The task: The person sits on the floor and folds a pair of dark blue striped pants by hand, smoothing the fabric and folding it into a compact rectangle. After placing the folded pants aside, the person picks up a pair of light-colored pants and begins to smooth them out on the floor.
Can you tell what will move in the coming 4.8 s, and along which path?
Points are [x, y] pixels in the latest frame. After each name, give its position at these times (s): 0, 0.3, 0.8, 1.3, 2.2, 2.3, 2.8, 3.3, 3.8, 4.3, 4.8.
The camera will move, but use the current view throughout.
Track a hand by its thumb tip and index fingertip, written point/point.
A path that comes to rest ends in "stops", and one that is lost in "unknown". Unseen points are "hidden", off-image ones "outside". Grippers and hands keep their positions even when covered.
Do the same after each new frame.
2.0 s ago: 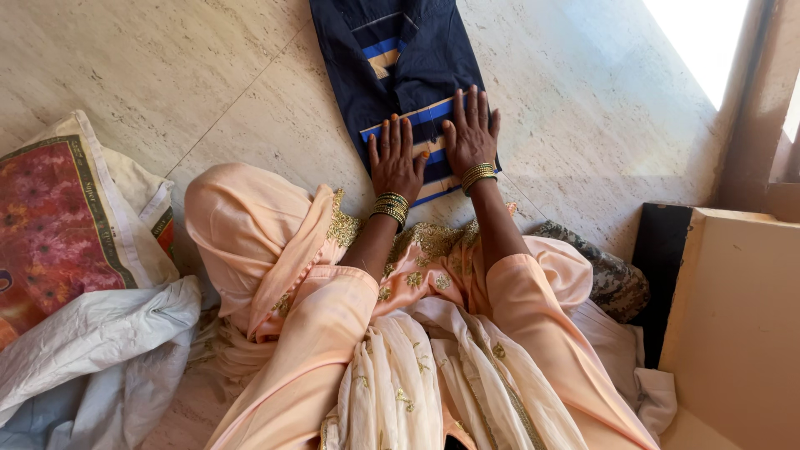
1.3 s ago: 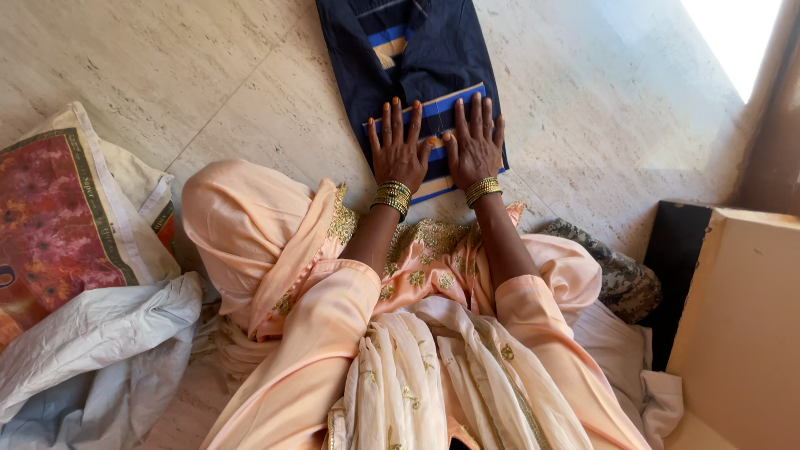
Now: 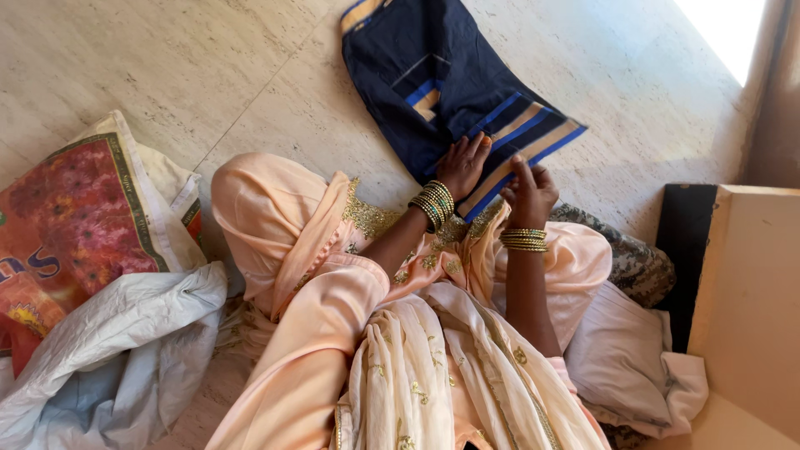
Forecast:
dark blue striped shirt: [448, 103] [450, 107] [439, 102] [431, 100] [430, 96] [431, 95] [430, 95] [482, 121] [478, 114] [462, 120] [461, 142]
left hand: [490, 146]/[479, 128] [458, 101]/[472, 117] [440, 102]/[440, 96] [456, 132]/[448, 97] [453, 136]/[447, 99] [453, 136]/[447, 99] [454, 137]/[447, 98] [491, 137]/[495, 119] [443, 103]/[446, 103] [444, 141]/[442, 155] [465, 129]/[458, 98]
right hand: [515, 157]/[515, 162] [550, 137]/[547, 130] [448, 143]/[474, 114] [455, 137]/[476, 110] [455, 136]/[484, 113] [461, 128]/[488, 108] [466, 111]/[498, 95] [526, 130]/[531, 120] [454, 128]/[479, 101] [458, 121]/[480, 90] [462, 134]/[472, 105]

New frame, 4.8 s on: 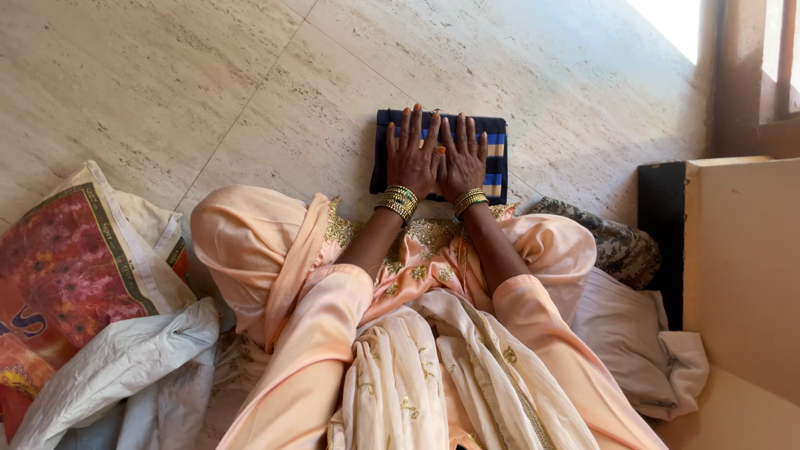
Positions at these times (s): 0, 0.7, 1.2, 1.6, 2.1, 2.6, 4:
dark blue striped shirt: [440, 156] [438, 155] [439, 160] [437, 162] [438, 173] [449, 145] [440, 158]
left hand: [442, 144]/[432, 114] [409, 140]/[384, 111] [435, 147]/[425, 113] [431, 152]/[416, 118] [404, 158]/[371, 145] [397, 173]/[404, 148] [446, 161]/[429, 128]
right hand: [440, 149]/[447, 118] [458, 138]/[484, 117] [449, 149]/[467, 121] [446, 150]/[462, 123] [479, 172]/[495, 165] [504, 172]/[512, 158] [476, 136]/[500, 110]

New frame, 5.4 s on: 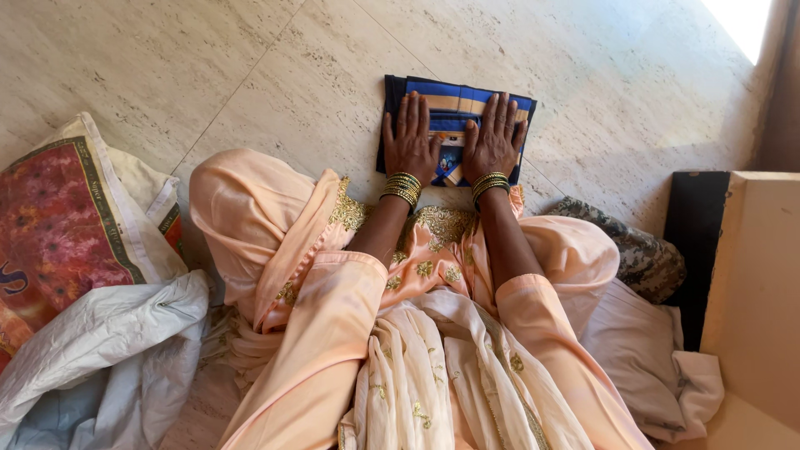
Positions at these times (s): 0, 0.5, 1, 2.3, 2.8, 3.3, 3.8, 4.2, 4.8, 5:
dark blue striped shirt: [454, 131] [458, 132] [447, 118] [447, 129] [440, 139] [445, 135] [444, 135] [445, 133] [462, 125] [453, 110]
left hand: [443, 131]/[421, 96] [464, 143]/[438, 103] [446, 134]/[425, 78] [441, 139]/[424, 91] [430, 135]/[416, 101] [418, 117]/[395, 89] [439, 126]/[423, 91] [420, 115]/[389, 85] [413, 114]/[409, 99] [394, 124]/[406, 112]
right hand: [473, 121]/[498, 94] [470, 120]/[495, 91] [468, 133]/[497, 129] [469, 128]/[504, 107] [446, 118]/[476, 82] [469, 121]/[505, 97] [446, 124]/[470, 92] [477, 117]/[501, 92] [503, 133]/[514, 119] [508, 152]/[513, 135]

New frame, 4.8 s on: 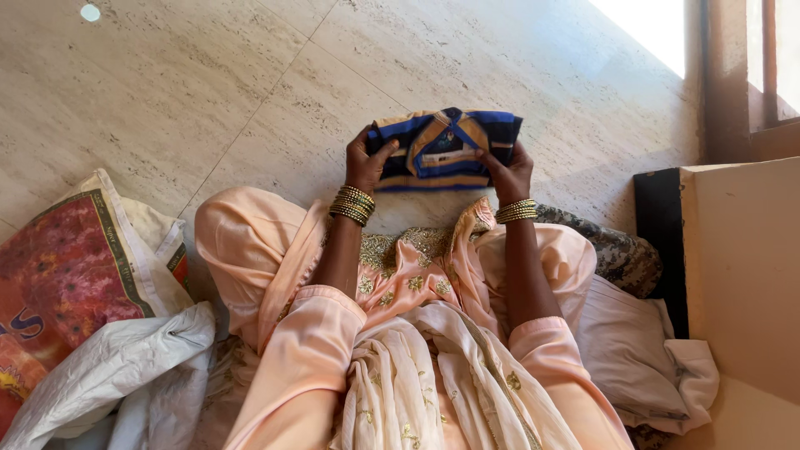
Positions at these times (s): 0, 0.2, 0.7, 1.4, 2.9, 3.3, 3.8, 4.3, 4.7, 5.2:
dark blue striped shirt: [442, 150] [432, 138] [430, 147] [429, 144] [431, 163] [431, 160] [429, 162] [431, 160] [449, 138] [434, 151]
left hand: [396, 143]/[392, 131] [380, 154]/[390, 143] [426, 149]/[421, 117] [387, 139]/[357, 122] [428, 143]/[415, 114] [388, 126]/[359, 106] [428, 147]/[412, 117] [378, 137]/[353, 141] [395, 137]/[396, 125] [401, 137]/[386, 118]
right hand: [480, 154]/[488, 141] [487, 171]/[489, 155] [432, 156]/[450, 127] [466, 147]/[492, 132] [435, 144]/[454, 116] [469, 135]/[493, 116] [434, 148]/[449, 121] [488, 138]/[505, 142] [532, 136]/[509, 128] [483, 139]/[488, 122]

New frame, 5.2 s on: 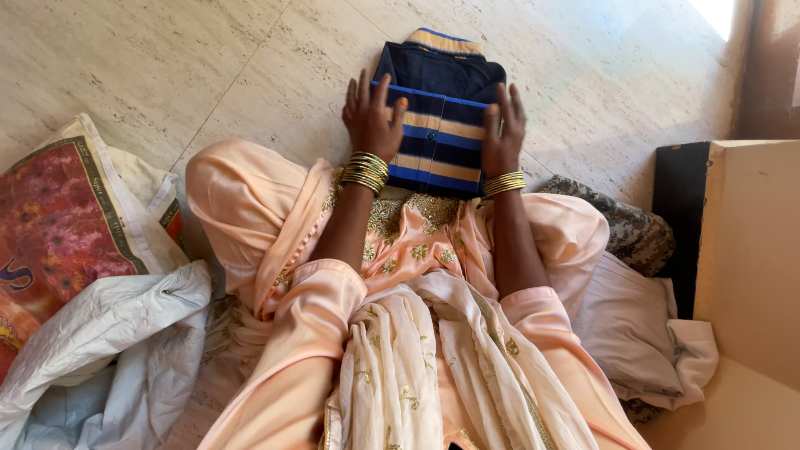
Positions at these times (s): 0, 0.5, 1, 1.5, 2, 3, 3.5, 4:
dark blue striped shirt: [438, 119] [426, 115] [431, 124] [431, 122] [425, 130] [411, 159] [415, 153] [412, 164]
left hand: [402, 101]/[385, 78] [399, 111]/[353, 79] [387, 101]/[358, 91] [388, 86]/[377, 81] [385, 97]/[387, 84] [420, 133]/[411, 99] [420, 133]/[413, 99] [393, 149]/[369, 116]
right hand: [493, 108]/[500, 87] [465, 113]/[509, 92] [466, 122]/[503, 104] [473, 111]/[481, 98] [483, 118]/[482, 111] [438, 148]/[442, 127] [415, 136]/[427, 102] [434, 154]/[489, 124]

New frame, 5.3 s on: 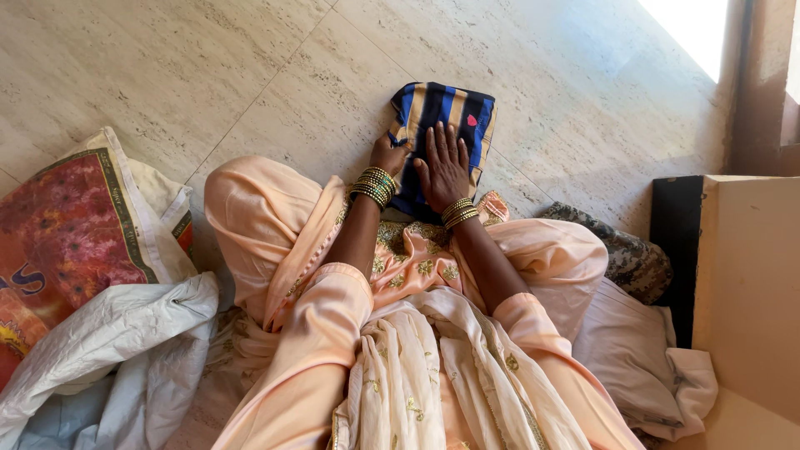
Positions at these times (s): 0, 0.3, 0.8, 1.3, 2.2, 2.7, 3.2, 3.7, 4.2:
dark blue striped shirt: [438, 148] [440, 145] [440, 148] [287, 238] [187, 436] [155, 280] [114, 349] [136, 347] [179, 279]
red and white printed sack: [102, 288] [102, 288] [102, 288] [102, 288] [58, 307] [96, 314] [78, 327] [47, 360] [143, 226]
left hand: [411, 146]/[408, 137] [410, 148]/[407, 135] [423, 136]/[417, 119] [251, 236]/[241, 188] outside [66, 369]/outside [173, 302]/[127, 296] [178, 313]/[111, 307] [272, 267]/[251, 243]
right hand: [418, 159]/[433, 126] [427, 131]/[450, 108] [460, 143]/[506, 129] [379, 219]/[360, 188] [187, 409]/[179, 370] [159, 257]/[159, 246] [138, 319]/[172, 308] [244, 345]/[223, 328] [457, 307]/[452, 290]

